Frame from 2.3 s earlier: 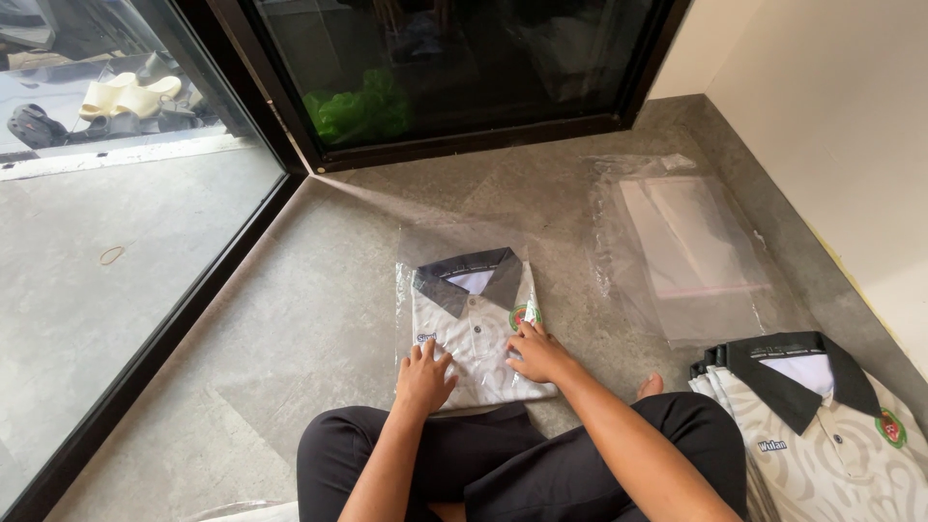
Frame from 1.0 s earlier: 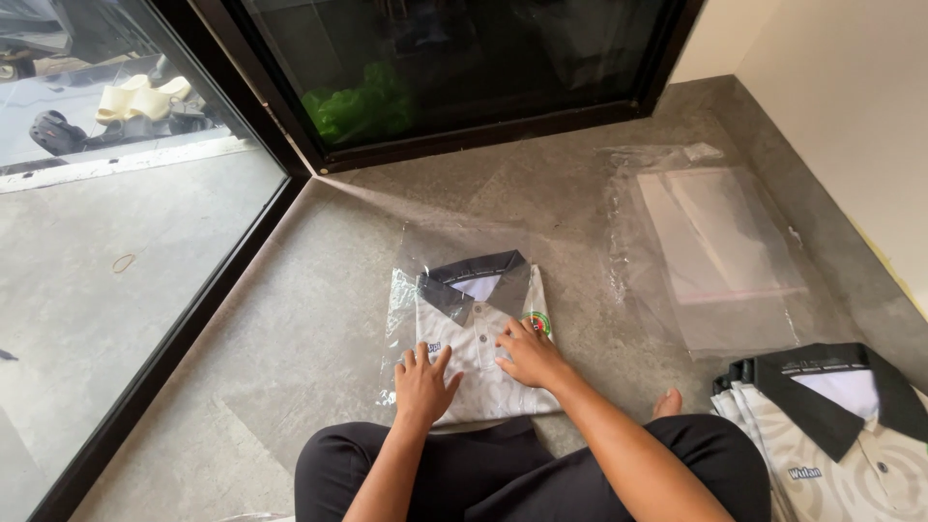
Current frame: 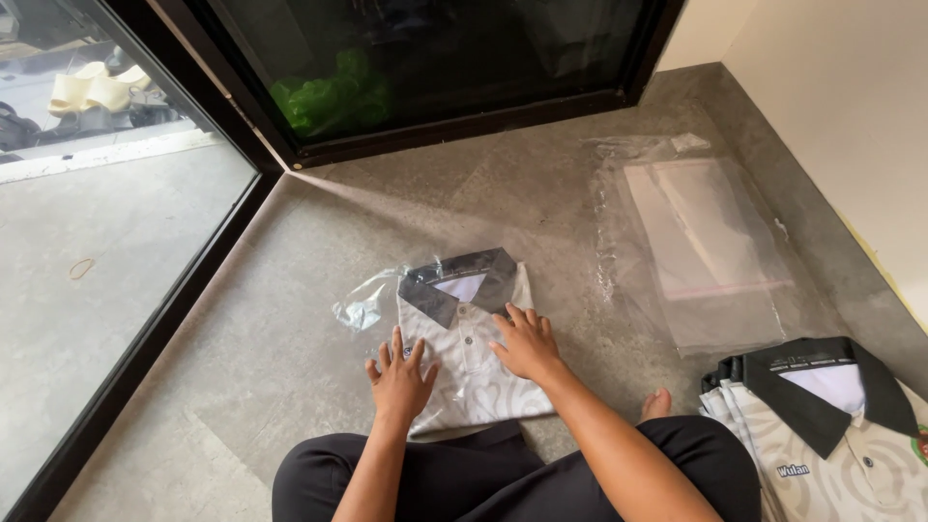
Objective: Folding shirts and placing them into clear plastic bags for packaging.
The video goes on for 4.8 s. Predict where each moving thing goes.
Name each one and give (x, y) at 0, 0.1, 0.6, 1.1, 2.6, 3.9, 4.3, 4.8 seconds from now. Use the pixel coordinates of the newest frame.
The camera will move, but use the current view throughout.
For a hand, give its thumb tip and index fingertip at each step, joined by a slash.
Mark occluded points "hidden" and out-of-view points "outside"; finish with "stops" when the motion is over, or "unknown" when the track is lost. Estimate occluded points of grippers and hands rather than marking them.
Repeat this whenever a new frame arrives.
white patterned polo shirt with black collar: (471, 345) (471, 345) (471, 345) (471, 345) (471, 345) (472, 322) (488, 319) (492, 319)
clear plastic bag: (442, 331) (441, 331) (429, 338) (425, 335) (351, 382) (316, 397) (318, 409) (315, 405)
left hand: (434, 368)/(422, 344) (426, 371)/(415, 343) (415, 367)/(408, 345) (417, 367)/(409, 345) (412, 369)/(394, 343) (403, 364)/(387, 341) (416, 367)/(389, 344) (415, 363)/(390, 339)
right hand: (494, 345)/(497, 318) (494, 341)/(501, 325) (529, 311)/(536, 316) (526, 297)/(532, 305) (503, 355)/(484, 321) (454, 363)/(454, 315) (456, 332)/(484, 299) (459, 329)/(488, 299)

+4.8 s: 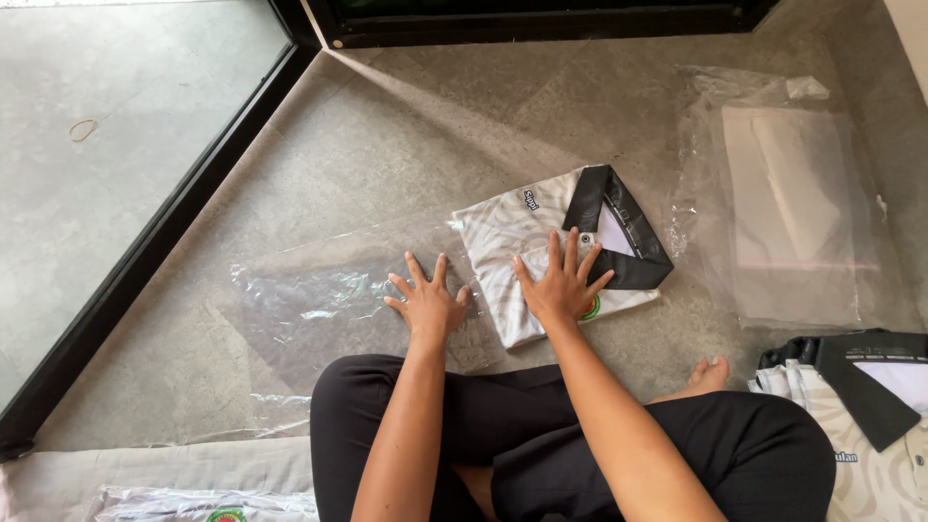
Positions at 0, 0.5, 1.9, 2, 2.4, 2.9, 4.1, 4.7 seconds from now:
white patterned polo shirt with black collar: (557, 257) (559, 259) (551, 266) (553, 266) (553, 269) (556, 278) (562, 304) (565, 309)
clear plastic bag: (362, 316) (358, 311) (342, 299) (343, 302) (338, 326) stops
left hand: (466, 290)/(440, 260) (464, 289)/(439, 269) (454, 292)/(439, 258) (454, 291)/(439, 257) (464, 286)/(453, 256) (510, 313)/(519, 290) (496, 320)/(491, 312) (484, 308)/(472, 301)
right hand: (519, 261)/(554, 235) (529, 252)/(556, 239) (525, 288)/(546, 255) (524, 289)/(545, 255) (525, 276)/(543, 255) (537, 226)/(536, 200) (578, 331)/(568, 309) (569, 311)/(574, 296)

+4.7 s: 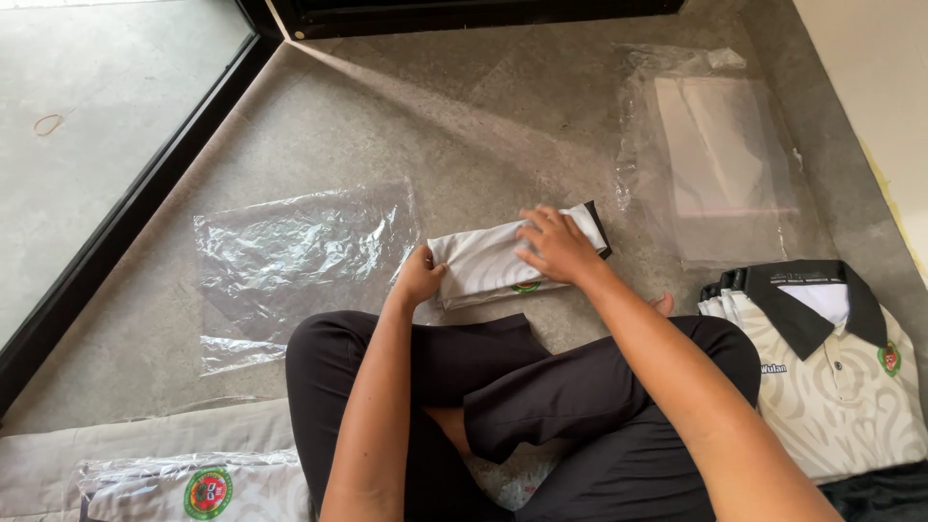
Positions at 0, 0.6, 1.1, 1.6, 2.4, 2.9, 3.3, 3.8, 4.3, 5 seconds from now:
white patterned polo shirt with black collar: (518, 257) (517, 255) (517, 258) (520, 256) (519, 255) (521, 245) (519, 226) (513, 222) (515, 223) (506, 222)
left hand: (445, 266)/(434, 262) (474, 285)/(471, 244) (470, 277)/(469, 242) (473, 285)/(477, 243) (478, 314)/(484, 277) (475, 275)/(471, 269) (455, 239)/(456, 236) (449, 213)/(451, 215) (446, 203)/(444, 210) (404, 207)/(390, 224)
right hand: (519, 253)/(523, 240) (527, 256)/(538, 221) (526, 257)/(536, 220) (506, 273)/(492, 235) (543, 262)/(537, 220) (526, 299)/(508, 259) (523, 241)/(495, 221) (532, 236)/(496, 231) (529, 237)/(503, 229) (540, 226)/(510, 226)

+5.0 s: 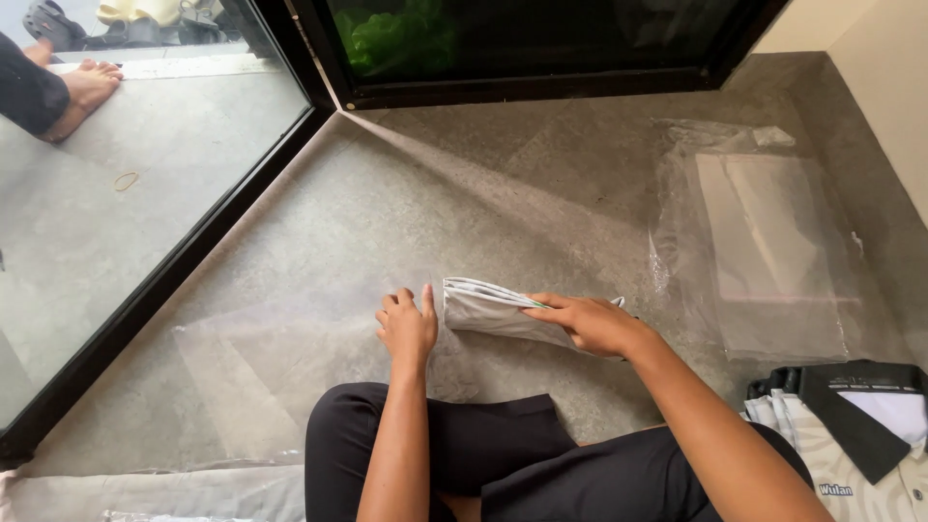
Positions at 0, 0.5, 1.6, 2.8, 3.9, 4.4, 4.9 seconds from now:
white patterned polo shirt with black collar: (531, 315) (536, 315) (538, 319) (532, 307) (513, 312) (510, 315) (498, 319)
clear plastic bag: (316, 362) (329, 313) (353, 306) (377, 289) (454, 289) (469, 297) (471, 304)
left hand: (427, 288)/(413, 302) (449, 327)/(437, 305) (424, 290)/(431, 276) (446, 281)/(452, 278) (545, 320)/(548, 315) (582, 347)/(579, 349) (590, 353)/(591, 343)
right hand: (567, 322)/(534, 318) (573, 323)/(534, 318) (563, 328)/(525, 313) (558, 320)/(525, 317) (547, 338)/(540, 332) (535, 330)/(525, 319) (521, 337)/(506, 319)

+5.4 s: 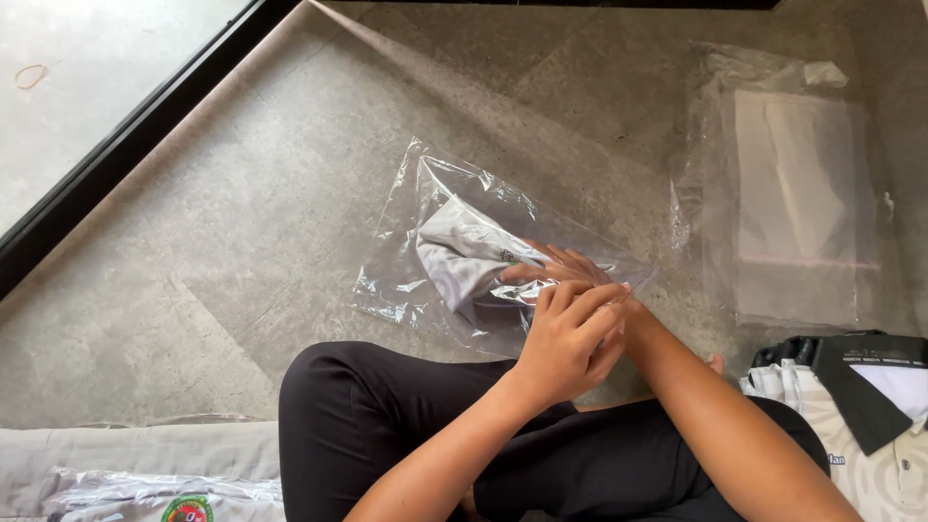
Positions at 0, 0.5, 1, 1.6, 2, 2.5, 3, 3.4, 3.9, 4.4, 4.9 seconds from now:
clear plastic bag: (489, 257) (484, 255) (483, 255) (483, 259) (486, 261) (491, 255) (492, 249) (499, 257) (501, 255) (501, 263) (505, 267)
left hand: (629, 324)/(630, 314) (626, 328)/(631, 318) (630, 332)/(630, 324) (626, 326)/(624, 319) (564, 274)/(557, 266) (401, 233)/(387, 239) (406, 257)/(381, 257) (388, 254)/(352, 259) (380, 258)/(374, 268) (366, 266)/(366, 263) (370, 266)/(353, 268)
right hand: (528, 301)/(507, 270) (535, 282)/(525, 259) (530, 267)/(533, 231) (508, 320)/(497, 269) (498, 316)/(498, 291) (485, 304)/(489, 304) (506, 287)/(484, 264) (525, 285)/(507, 267) (512, 324)/(496, 283) (533, 300)/(527, 265) (623, 319)/(620, 307)

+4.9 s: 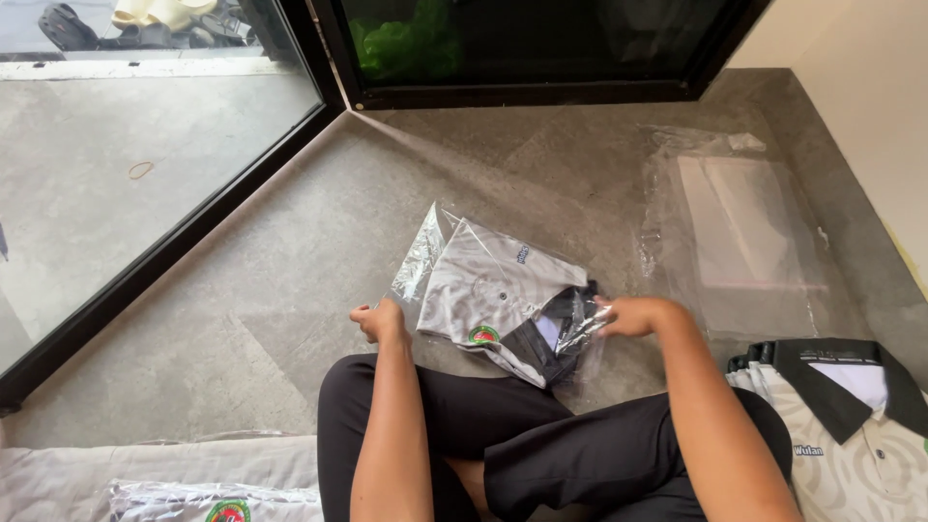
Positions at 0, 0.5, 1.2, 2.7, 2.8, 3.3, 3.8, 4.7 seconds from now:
white patterned polo shirt with black collar: (503, 297) (502, 298) (502, 285) (515, 270) stops
clear plastic bag: (497, 299) (498, 295) (497, 279) (508, 260) stops
left hand: (383, 306)/(368, 308) (411, 302)/(368, 314) (421, 256)/(404, 240) (517, 317)/(515, 318) (519, 317)/(516, 320) (526, 327)/(524, 328) (532, 322)/(527, 321) (528, 321)/(527, 319)
right hand: (601, 334)/(599, 327) (575, 266)/(584, 243) (574, 289)/(583, 293) (515, 364)/(506, 337) (515, 357)/(513, 337) (515, 362)/(518, 333) (520, 356)/(525, 323) (518, 357)/(523, 316)

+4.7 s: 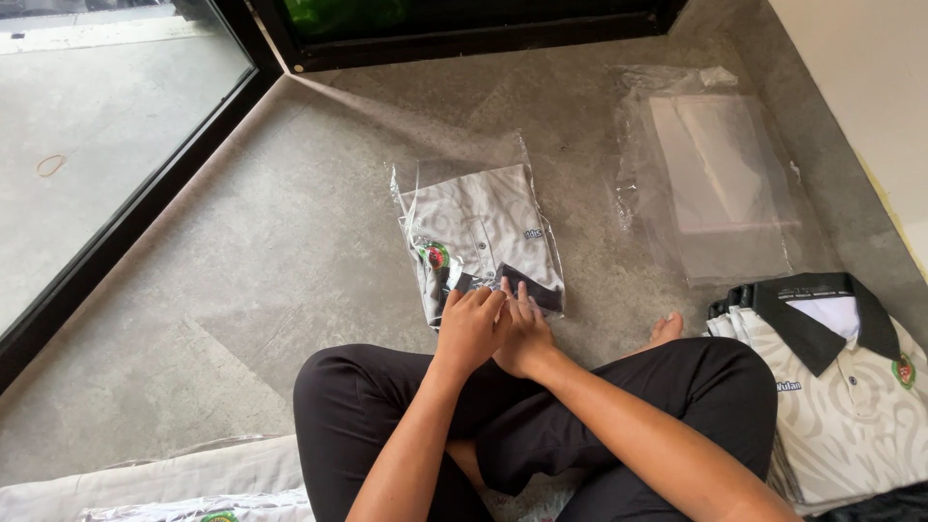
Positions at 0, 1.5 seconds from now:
left hand: (504, 304)/(503, 302) (513, 319)/(522, 307)
right hand: (498, 340)/(499, 297) (440, 303)/(453, 262)

